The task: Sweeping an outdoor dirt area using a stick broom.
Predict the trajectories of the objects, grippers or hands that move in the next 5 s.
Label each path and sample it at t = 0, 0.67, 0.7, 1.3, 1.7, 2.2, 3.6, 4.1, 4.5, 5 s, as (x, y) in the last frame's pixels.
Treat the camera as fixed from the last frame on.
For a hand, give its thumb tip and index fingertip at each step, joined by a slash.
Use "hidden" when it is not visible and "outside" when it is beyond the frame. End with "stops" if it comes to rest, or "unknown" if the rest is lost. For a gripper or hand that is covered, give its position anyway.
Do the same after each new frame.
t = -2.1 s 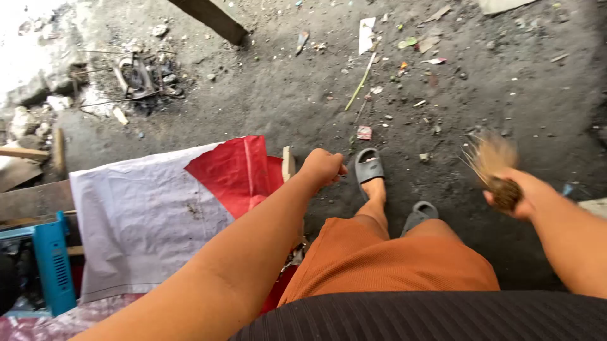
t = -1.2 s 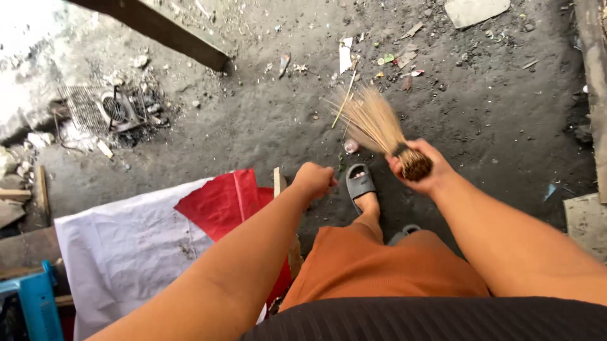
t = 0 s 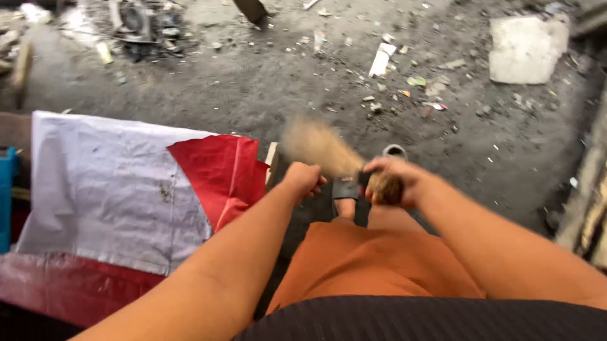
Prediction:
stick broom with black binding: (341, 159) (387, 158) (393, 171) (498, 63) (511, 104) (531, 74) outside outside outside outside
left hand: (319, 171)/(323, 182) (370, 175)/(374, 186) (374, 176)/(378, 187) (389, 131)/(396, 137) (392, 118)/(399, 125) (388, 97)/(394, 105) (347, 15)/(352, 24) (437, 9)/(442, 18) (536, 44)/(538, 54) (528, 45)/(532, 53)
right hand: (368, 168)/(363, 181) (416, 154)/(414, 164) (413, 164)/(413, 172) (532, 88)/(519, 97) (521, 98)/(506, 105) (547, 84)/(527, 93) outside outside outside outside

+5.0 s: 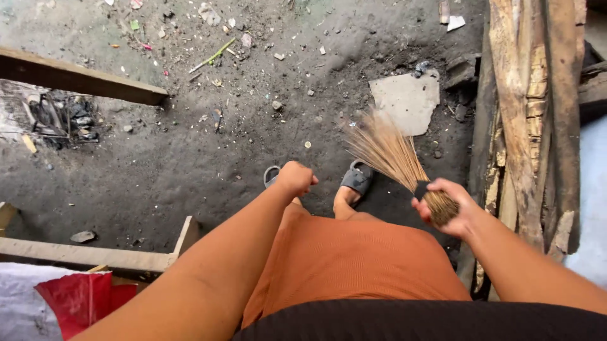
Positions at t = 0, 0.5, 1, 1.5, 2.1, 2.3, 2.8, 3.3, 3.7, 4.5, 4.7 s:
stick broom with black binding: (402, 169) (363, 141) (375, 129) (427, 86) (430, 59) (356, 70) (330, 123) (296, 124) (200, 91) (148, 98) (154, 132)
left hand: (309, 177)/(316, 182) (307, 182)/(314, 187) (307, 176)/(312, 184) (300, 170)/(309, 175) (301, 160)/(309, 165) (298, 170)/(307, 175) (263, 172)/(272, 178) (216, 158)/(225, 162) (190, 173)/(196, 177) (177, 181)/(185, 183) (197, 172)/(204, 174)
right hand: (431, 187)/(418, 198) (366, 140)/(362, 147) (363, 125)/(362, 131) (404, 97)/(404, 103) (411, 71)/(411, 79) (387, 86)/(381, 92) (324, 122)/(326, 129) (304, 140)/(302, 151) (218, 96)/(219, 109) (167, 98)/(171, 113) (175, 130)/(181, 143)

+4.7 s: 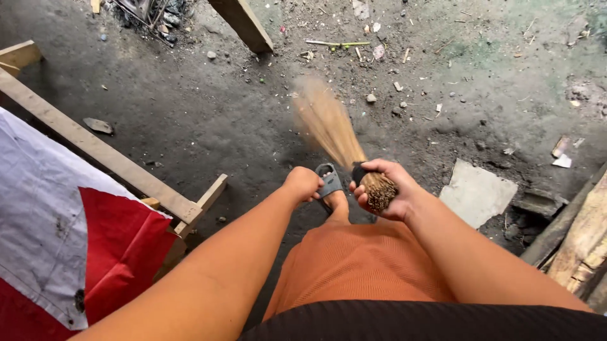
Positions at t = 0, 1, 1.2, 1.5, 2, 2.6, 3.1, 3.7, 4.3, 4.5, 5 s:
stick broom with black binding: (341, 142) (367, 88) (402, 25) (363, 115) (317, 62) outside outside (252, 24) (408, 110) (374, 74) outside
left hand: (319, 179)/(323, 185) (395, 159)/(390, 168) (394, 154)/(395, 167) (400, 145)/(401, 158) (356, 112)/(359, 122) (247, 87)/(252, 96) (262, 65)/(264, 77) (232, 75)/(233, 84) (274, 60)/(274, 68) (274, 54)/(275, 64) (282, 42)/(281, 52)
right hand: (370, 158)/(359, 169) (396, 66)/(388, 80) (416, 52)/(410, 59) (381, 96)/(374, 109) (344, 71)/(338, 87) (315, 4)/(307, 18) outside (279, 14)/(271, 22) (426, 114)/(411, 117) (383, 60)/(375, 61) (402, 9)/(388, 16)

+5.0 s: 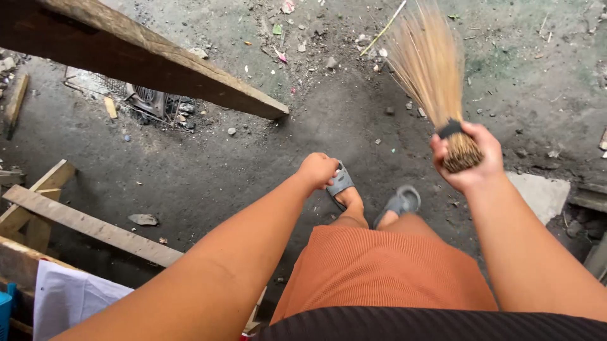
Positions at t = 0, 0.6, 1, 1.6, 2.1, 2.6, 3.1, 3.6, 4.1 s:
stick broom with black binding: (439, 95) (404, 42) (549, 123) outside outside outside outside outside outside
left hand: (337, 163)/(336, 169) (378, 131)/(376, 142) (409, 84)/(407, 94) (357, 26)/(355, 28) (316, 16)/(312, 23) (303, 2)/(302, 11) outside outside/(295, 10) outside/(302, 2)
right hand: (466, 123)/(448, 126) (441, 58)/(420, 74) (545, 130)/(533, 139) (520, 5)/(501, 19) outside outside outside outside outside

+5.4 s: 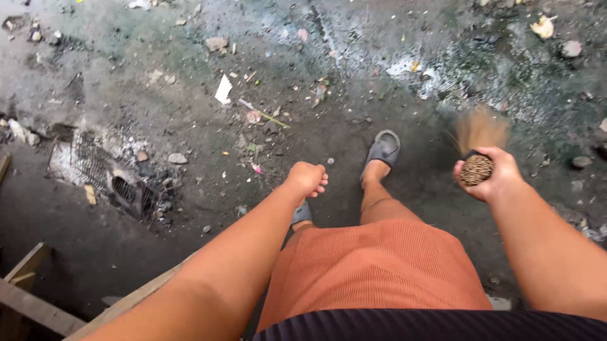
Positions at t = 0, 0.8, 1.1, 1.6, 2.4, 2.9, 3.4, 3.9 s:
stick broom with black binding: (479, 145) (501, 64) (468, 38) (525, 7) outside outside outside outside
left hand: (322, 169)/(325, 179) (414, 81)/(415, 93) (420, 51)/(420, 64) (452, 9)/(450, 22) outside outside outside outside
right hand: (480, 148)/(474, 152) (526, 83)/(511, 93) (476, 42)/(466, 55) (554, 41)/(532, 53) outside outside outside outside

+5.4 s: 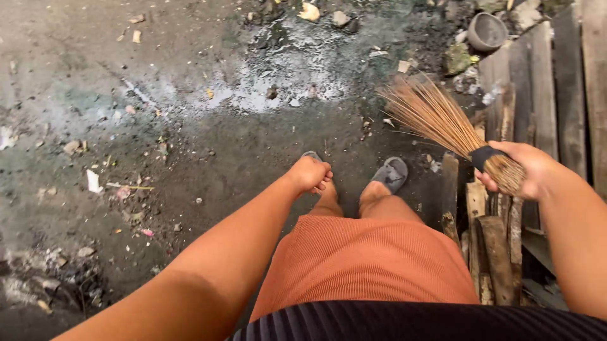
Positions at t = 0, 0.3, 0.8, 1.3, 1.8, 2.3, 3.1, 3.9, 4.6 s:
stick broom with black binding: (451, 131) (486, 110) (431, 145) (368, 136) (362, 126) (350, 170) (308, 117) outside outside
left hand: (328, 168)/(329, 177) (323, 158)/(324, 169) (309, 170)/(311, 180) (307, 161)/(306, 172) (292, 161)/(293, 172) (291, 166)/(294, 176) (273, 165)/(277, 175) (339, 49)/(340, 60) outside
right hand: (492, 144)/(480, 157) (505, 133)/(496, 140) (457, 169)/(450, 179) (393, 156)/(388, 169) (366, 133)/(371, 139) (347, 156)/(346, 161) (335, 128)/(330, 139) outside/(394, 6) outside

